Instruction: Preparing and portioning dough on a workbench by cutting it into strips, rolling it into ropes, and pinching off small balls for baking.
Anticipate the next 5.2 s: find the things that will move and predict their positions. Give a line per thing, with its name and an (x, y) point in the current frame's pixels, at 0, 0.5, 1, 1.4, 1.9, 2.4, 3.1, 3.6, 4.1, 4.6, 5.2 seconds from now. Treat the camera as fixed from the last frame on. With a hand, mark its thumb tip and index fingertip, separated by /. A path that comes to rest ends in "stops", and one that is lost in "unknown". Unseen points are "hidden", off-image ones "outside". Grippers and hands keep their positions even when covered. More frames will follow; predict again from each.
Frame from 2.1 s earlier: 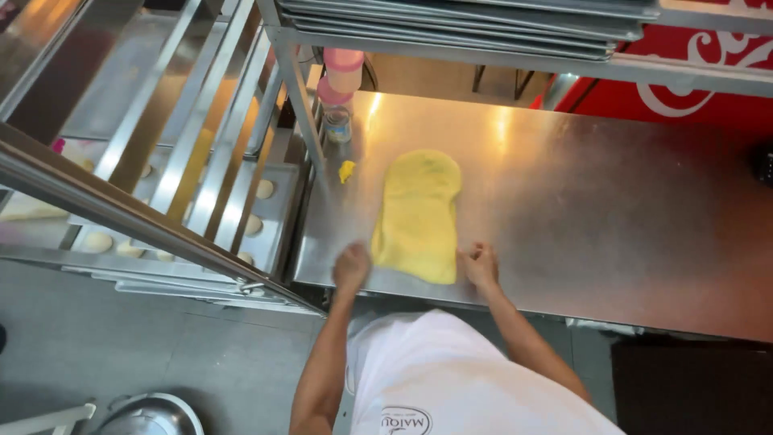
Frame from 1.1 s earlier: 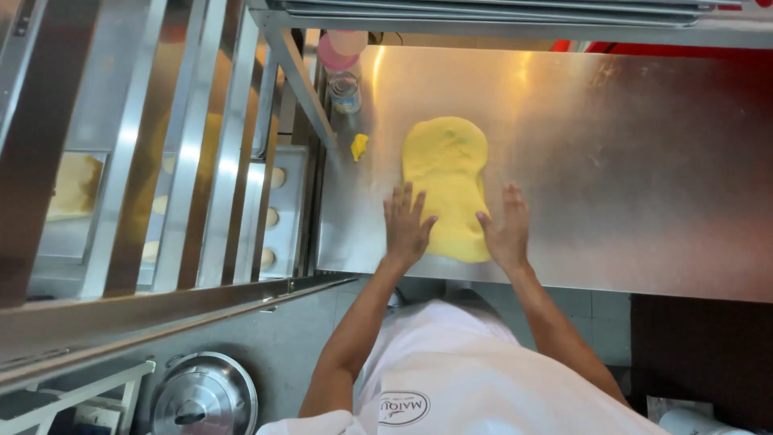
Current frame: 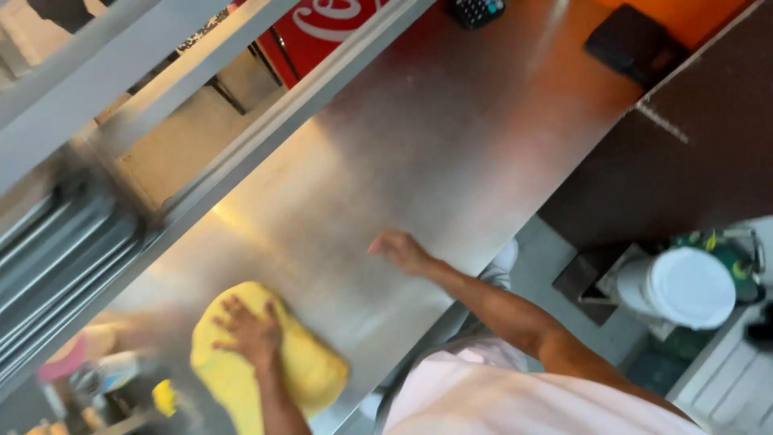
yellow dough slab: (268, 360) (257, 324) (261, 337) (264, 356) (256, 360) (268, 350) (266, 355) (263, 350) (263, 350) (262, 351) (265, 345)
left hand: (266, 301)/(230, 298) (307, 300)/(292, 319) (328, 322)/(305, 351) (315, 347)/(282, 374) (278, 416)/(252, 407) (229, 381)/(225, 367) (242, 396)/(207, 389) outside outside/(199, 430) (256, 378)/(227, 363) (215, 339)/(182, 331)
right hand: (376, 246)/(373, 250) (513, 92)/(508, 94) (512, 95)/(509, 98) (450, 173)/(444, 177) (293, 429)/(269, 410) (269, 398)/(246, 380) (170, 379)/(148, 370) outside/(130, 432) outside (256, 405)/(233, 381) (186, 317)/(194, 308)

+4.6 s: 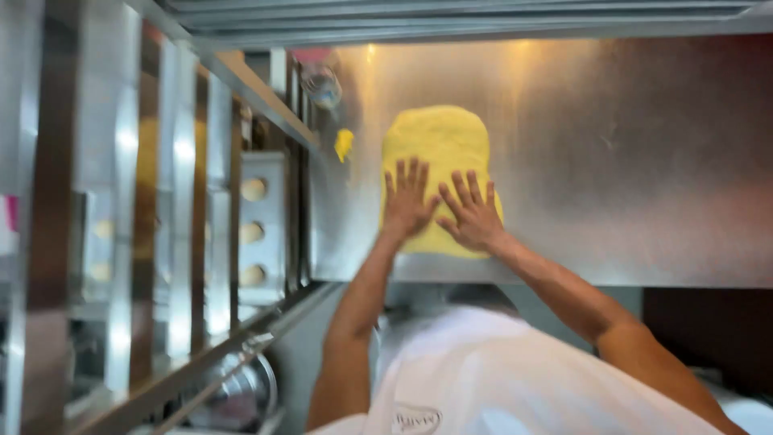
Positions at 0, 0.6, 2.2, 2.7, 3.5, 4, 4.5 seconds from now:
left hand: (439, 198)/(426, 166) (432, 138)/(419, 107) (428, 225)/(443, 188) (418, 175)/(412, 154) (424, 148)/(412, 127) (426, 114)/(417, 92) (380, 154)/(361, 131)
right hand: (439, 219)/(440, 185) (441, 100)/(443, 97) (455, 218)/(476, 172) (435, 214)/(408, 184) (459, 146)/(465, 129) (428, 110)/(437, 93) (377, 134)/(381, 111)

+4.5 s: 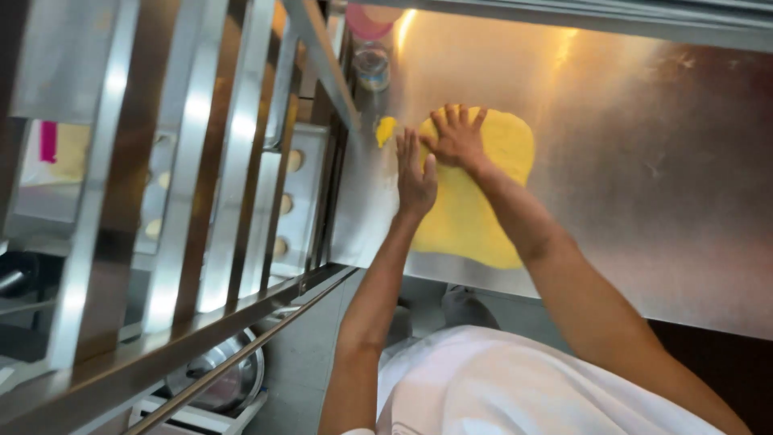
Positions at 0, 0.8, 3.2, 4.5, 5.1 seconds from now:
black digital scale: hidden hidden outside (738, 135) (740, 136)
left hand: (429, 158)/(413, 133) (438, 243)/(431, 214) unknown
right hand: (426, 139)/(432, 116) (435, 252)/(439, 226) outside (701, 167)/outside (724, 204)/(751, 181)

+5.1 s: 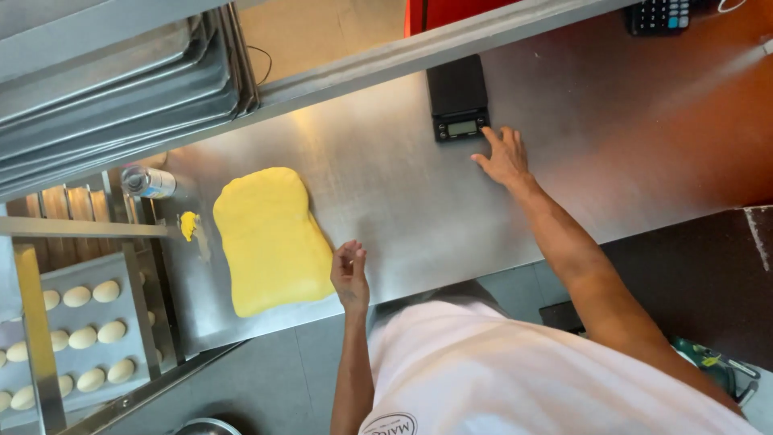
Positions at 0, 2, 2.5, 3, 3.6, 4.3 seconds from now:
metal baking tray: hidden hidden hidden hidden (702, 214) (705, 161)
left hand: (359, 250)/(353, 244) outside (398, 391)/(403, 383) (565, 388)/(622, 434) (609, 201)/(617, 209) (673, 189)/(686, 190)

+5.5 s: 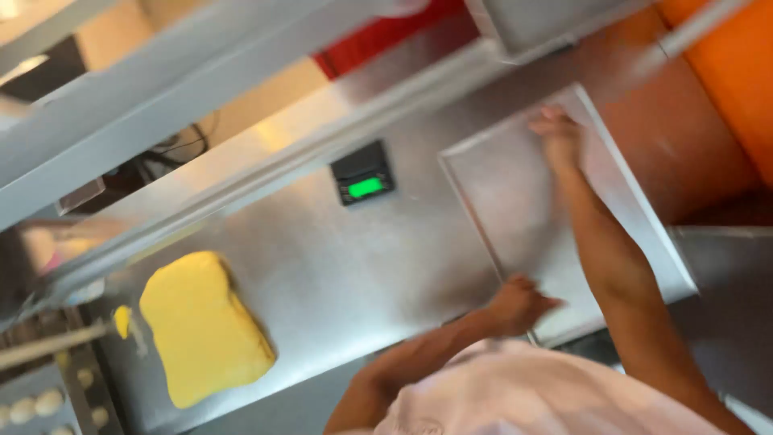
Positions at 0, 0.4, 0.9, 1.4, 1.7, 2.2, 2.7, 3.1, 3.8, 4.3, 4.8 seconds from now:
metal baking tray: (568, 215) (556, 233) (556, 233) (556, 233) (556, 233) (556, 233) (556, 233) (544, 245) stops
left hand: (542, 303)/(525, 306) (211, 352)/(224, 347) outside (115, 300)/(134, 264) (369, 221)/(389, 195) (543, 203)/(552, 172) (522, 259)/(525, 221) (568, 360)/(563, 351) (365, 319)/(368, 314) (442, 307)/(445, 302) (373, 346)/(376, 337)
right hand: (550, 134)/(562, 115) (248, 308)/(247, 278) (111, 374)/(93, 350) (107, 345)/(118, 313) (382, 251)/(361, 220) (569, 283)/(590, 258) (517, 180)/(531, 150) (517, 206)/(524, 181) (499, 233)/(510, 209) (530, 267)/(557, 248) (612, 117)/(624, 76)

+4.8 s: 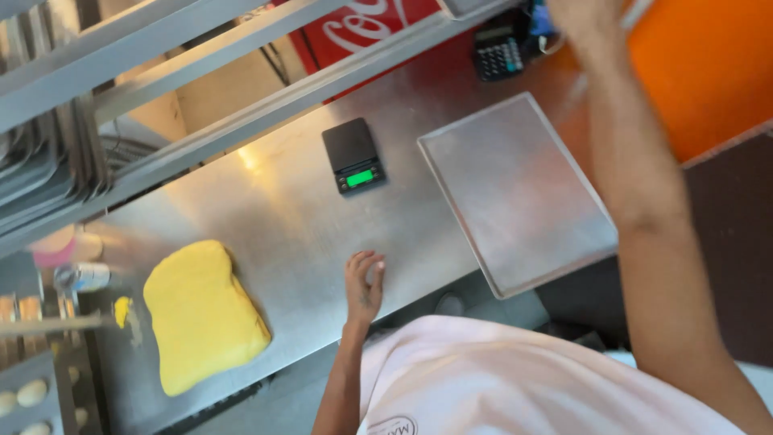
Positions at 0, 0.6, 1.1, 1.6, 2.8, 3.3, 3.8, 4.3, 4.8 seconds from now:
long black-handled bread knife: hidden (424, 135) (323, 231) (369, 232) (561, 405) (540, 404) (425, 251) (315, 306) (243, 330)
black-handled knife: hidden hidden hidden hidden outside (570, 421) (658, 102) hidden hidden
left hand: (378, 265)/(380, 259) (326, 281)/(337, 270) (335, 273)/(339, 275) (362, 271)/(367, 274) (491, 407)/(494, 395) (476, 410)/(484, 389) (410, 301)/(409, 291) (349, 332)/(346, 326) (253, 375)/(239, 381)
right hand: (524, 3)/outside (376, 255)/(374, 257) (579, 14)/(581, 8) unknown

